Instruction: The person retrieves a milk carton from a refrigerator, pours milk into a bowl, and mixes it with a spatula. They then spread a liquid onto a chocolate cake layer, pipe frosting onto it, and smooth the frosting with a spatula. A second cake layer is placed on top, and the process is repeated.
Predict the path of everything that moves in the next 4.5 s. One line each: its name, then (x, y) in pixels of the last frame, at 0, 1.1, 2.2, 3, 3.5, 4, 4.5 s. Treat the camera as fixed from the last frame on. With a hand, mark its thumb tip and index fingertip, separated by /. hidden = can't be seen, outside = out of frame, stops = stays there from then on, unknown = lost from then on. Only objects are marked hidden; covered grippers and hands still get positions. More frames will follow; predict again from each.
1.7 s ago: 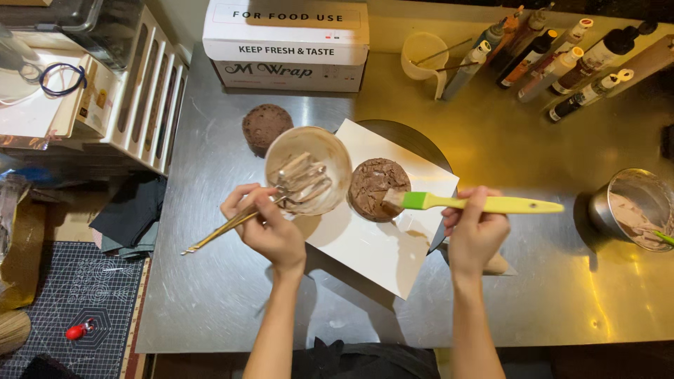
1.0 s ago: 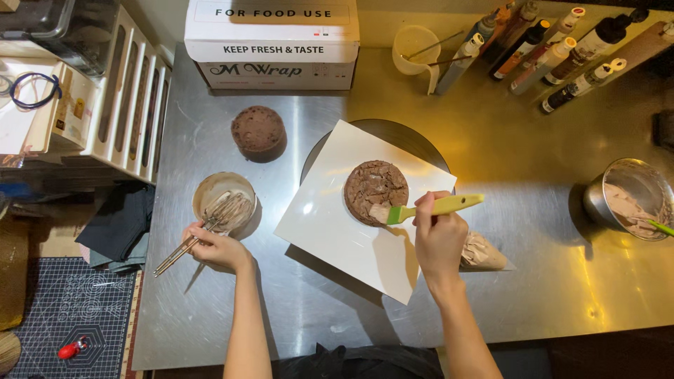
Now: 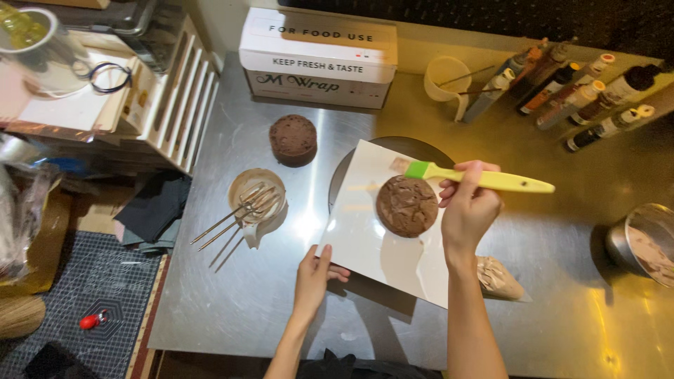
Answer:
green pastry brush: (469, 178) (286, 191) stops
white square cake board: (400, 219) (419, 213) stops
chocolate cake layer: (408, 205) (419, 196) stops
piping bag of frosting: (498, 279) (498, 279) (493, 265) (560, 220) (491, 160) (466, 166) (465, 174)
left hand: (330, 246)/(339, 250) (249, 240)/(232, 233) (495, 317)/(488, 307) (535, 128)/(538, 141) (452, 166)/(450, 151) (375, 204)/(381, 181) (373, 203)/(381, 179)
right hand: (467, 164)/(447, 170) (280, 228)/(295, 207) (496, 279)/(505, 255) (620, 185)/(572, 148) (503, 132)/(485, 141) (493, 124)/(476, 148) (492, 126)/(475, 151)

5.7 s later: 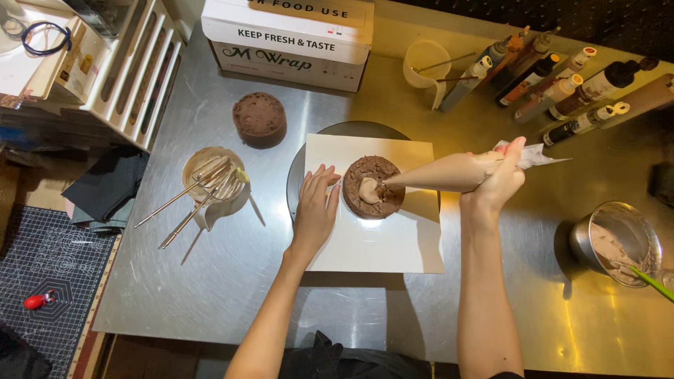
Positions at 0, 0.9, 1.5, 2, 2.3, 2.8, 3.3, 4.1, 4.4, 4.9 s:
piping bag of frosting: (463, 172) (458, 175) (457, 200) (470, 201) (474, 200) (469, 164) (436, 162) (422, 178) (434, 167) (433, 175)
left hand: (337, 187)/(337, 179) (340, 188)/(339, 184) (414, 197)/(403, 177) (403, 203)/(398, 196) (406, 196)/(399, 186) (345, 189)/(330, 167) (338, 184)/(330, 172) (335, 182)/(331, 172) stops
right hand: (527, 139)/(502, 149) (520, 141)/(496, 155) (477, 184)/(455, 177) (532, 187)/(511, 192) (549, 191)/(523, 193) (545, 144)/(508, 152) (479, 115)/(457, 139) (449, 126)/(434, 148) (470, 111)/(453, 140) (476, 118)/(456, 144)

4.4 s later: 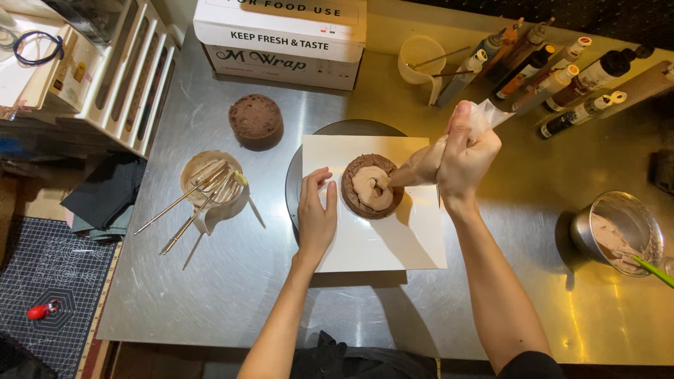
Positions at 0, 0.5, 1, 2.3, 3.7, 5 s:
piping bag of frosting: (429, 163) (428, 171) (459, 166) (485, 203) (478, 203) (478, 201)
left hand: (331, 183)/(329, 175) (330, 183)/(329, 177) (332, 184)/(331, 179) (398, 190)/(385, 185) (397, 231)/(389, 202) (414, 219)/(386, 196)
right hand: (462, 105)/(447, 135) (468, 112)/(450, 139) (520, 124)/(490, 142) (567, 187)/(527, 196) (554, 185)/(519, 193) (553, 186)/(517, 194)

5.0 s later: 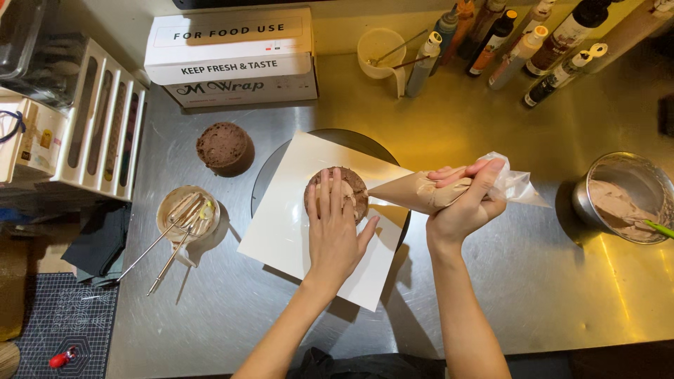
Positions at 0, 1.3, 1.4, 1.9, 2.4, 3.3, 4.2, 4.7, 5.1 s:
piping bag of frosting: (430, 191) (431, 195) (433, 195) (434, 192) (420, 186) (409, 183) (359, 189) (369, 191) (367, 162)
left hand: (377, 218)/(347, 199) (345, 206)/(340, 198) (362, 218)/(344, 193) (364, 238)/(348, 208) (218, 246)/(329, 251) outside (263, 219)/(268, 207) (285, 214)/(283, 209) (289, 216)/(285, 209)
right hand: (500, 162)/(468, 176) (507, 163)/(477, 173) (510, 163)/(480, 173) (507, 160)/(475, 169) (490, 152)/(463, 158) (476, 149)/(452, 153) (386, 137)/(375, 159) (394, 131)/(386, 157) (382, 97)/(383, 128)

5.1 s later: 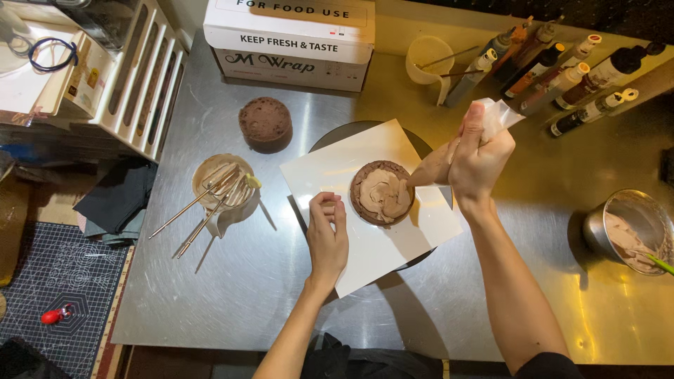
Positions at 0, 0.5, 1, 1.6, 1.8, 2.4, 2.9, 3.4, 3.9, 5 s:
piping bag of frosting: (442, 163) (414, 142) (393, 159) (417, 188) (439, 188) (447, 188) (448, 154) (422, 168) (403, 159) (465, 243)
left hand: (340, 203)/(334, 196) (340, 203)/(333, 196) (340, 204)/(333, 197) (341, 205)/(335, 197) (341, 206)/(336, 199) (345, 208)/(339, 201) (342, 206)/(336, 199) (341, 204)/(335, 198) (341, 206)/(336, 199) (413, 255)/(411, 253)
right hand: (477, 105)/(463, 134) (438, 80)/(428, 107) (407, 99)/(401, 125) (433, 132)/(424, 156) (481, 130)/(461, 148) (502, 141)/(476, 160) (490, 96)/(472, 121) (440, 109)/(431, 132) (422, 105)/(412, 129) (439, 217)/(448, 214)

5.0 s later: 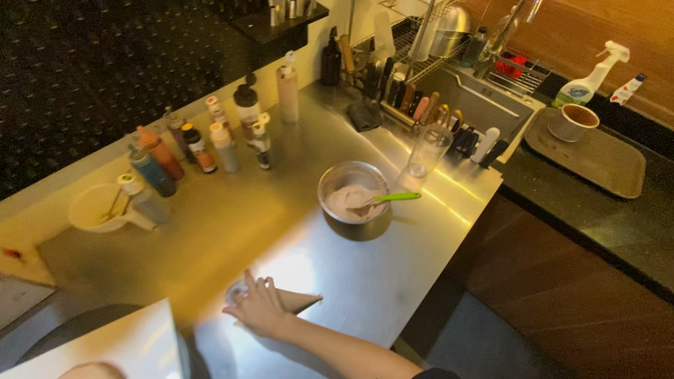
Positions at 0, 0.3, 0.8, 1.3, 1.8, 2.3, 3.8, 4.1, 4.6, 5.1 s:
white square cake board: (105, 350) (105, 350) (105, 350) (105, 350) (105, 350) (105, 350) (78, 374) stops
chocolate cake layer: (93, 373) (93, 373) (93, 373) (93, 373) (93, 373) (93, 373) (46, 370) (44, 374) outside outside
round grey turntable: (95, 342) (95, 342) (95, 342) (95, 342) (95, 342) (95, 342) outside outside outside outside
piping bag of frosting: (279, 299) (258, 287) stops
pink-handled icing spatula: (421, 108) (421, 108) (426, 106) (366, 159) (228, 282) (179, 307) (139, 323) (153, 307) (164, 347) (173, 349)
left hand: (239, 361)/(237, 361) (320, 283)/(313, 279) (357, 174)/(345, 165) (360, 143)/(365, 135) (213, 277)/(227, 250) outside outside outside outside outside
right hand: (226, 313)/(238, 298) (374, 168)/(375, 167) (430, 104)/(437, 97) unknown

